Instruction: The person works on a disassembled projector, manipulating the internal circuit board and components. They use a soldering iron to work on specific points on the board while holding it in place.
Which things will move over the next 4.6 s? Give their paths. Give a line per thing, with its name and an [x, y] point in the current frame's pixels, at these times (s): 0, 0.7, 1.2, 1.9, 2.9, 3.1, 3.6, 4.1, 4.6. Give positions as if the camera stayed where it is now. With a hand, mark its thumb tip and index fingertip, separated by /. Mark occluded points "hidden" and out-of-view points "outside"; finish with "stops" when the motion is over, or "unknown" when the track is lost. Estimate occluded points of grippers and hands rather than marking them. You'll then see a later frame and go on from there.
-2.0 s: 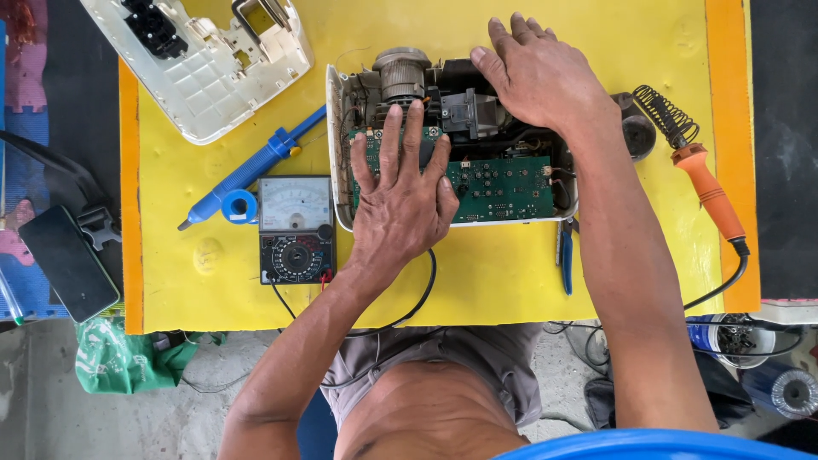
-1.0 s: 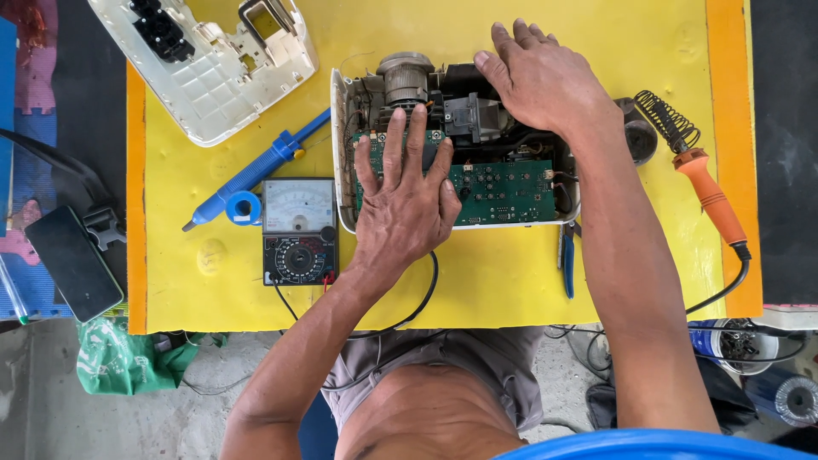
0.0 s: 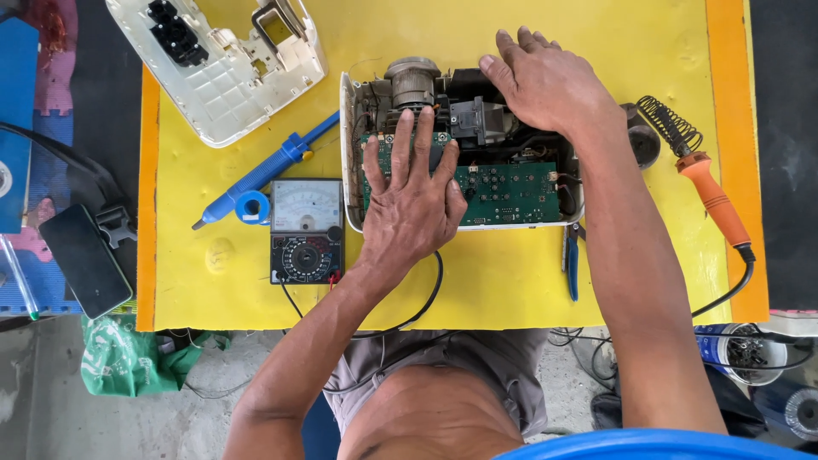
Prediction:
right hand: [486, 61]/[501, 34] [532, 175]/[521, 140] [522, 183]/[479, 157] [530, 178]/[495, 158] [511, 181]/[476, 163] [510, 179]/[479, 168] stops

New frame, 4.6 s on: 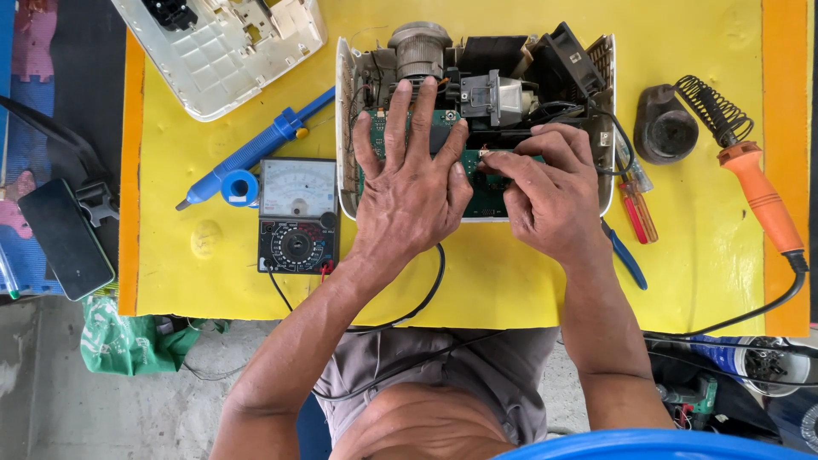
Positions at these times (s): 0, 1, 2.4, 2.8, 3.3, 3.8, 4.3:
left hand: [457, 167]/[463, 126] [459, 167]/[464, 126] [412, 163]/[414, 119] [321, 162]/[318, 126] [466, 156]/[469, 119] [486, 159]/[487, 120] [478, 154]/[487, 121]
right hand: [529, 168]/[489, 157] [536, 176]/[502, 186] [488, 240]/[453, 231] [503, 377]/[472, 370] outside/[808, 323] [810, 339]/[802, 330] outside

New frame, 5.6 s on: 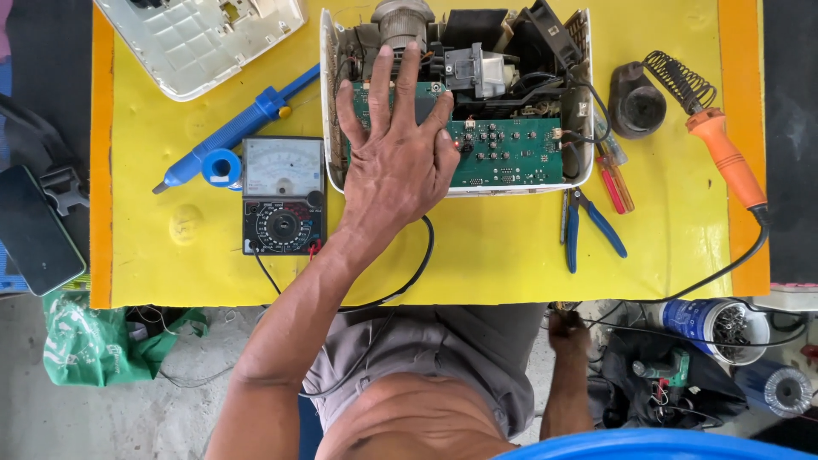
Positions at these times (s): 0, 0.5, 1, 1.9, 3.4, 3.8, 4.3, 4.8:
thin black wire with small connector: [606, 116] [606, 116] [606, 116] [591, 97] [593, 89] [592, 90] [592, 97] [596, 105]
left hand: [448, 132]/[451, 99] [442, 128]/[448, 95] [445, 131]/[449, 94] [351, 102]/[346, 70] [446, 146]/[440, 98] stops
right hand: [574, 313]/[577, 314] [542, 301]/[536, 298] [548, 324]/[538, 311] [567, 129]/[567, 138] [564, 129]/[569, 143] [564, 129]/[569, 145] [577, 132]/[578, 150] [583, 136]/[586, 157]

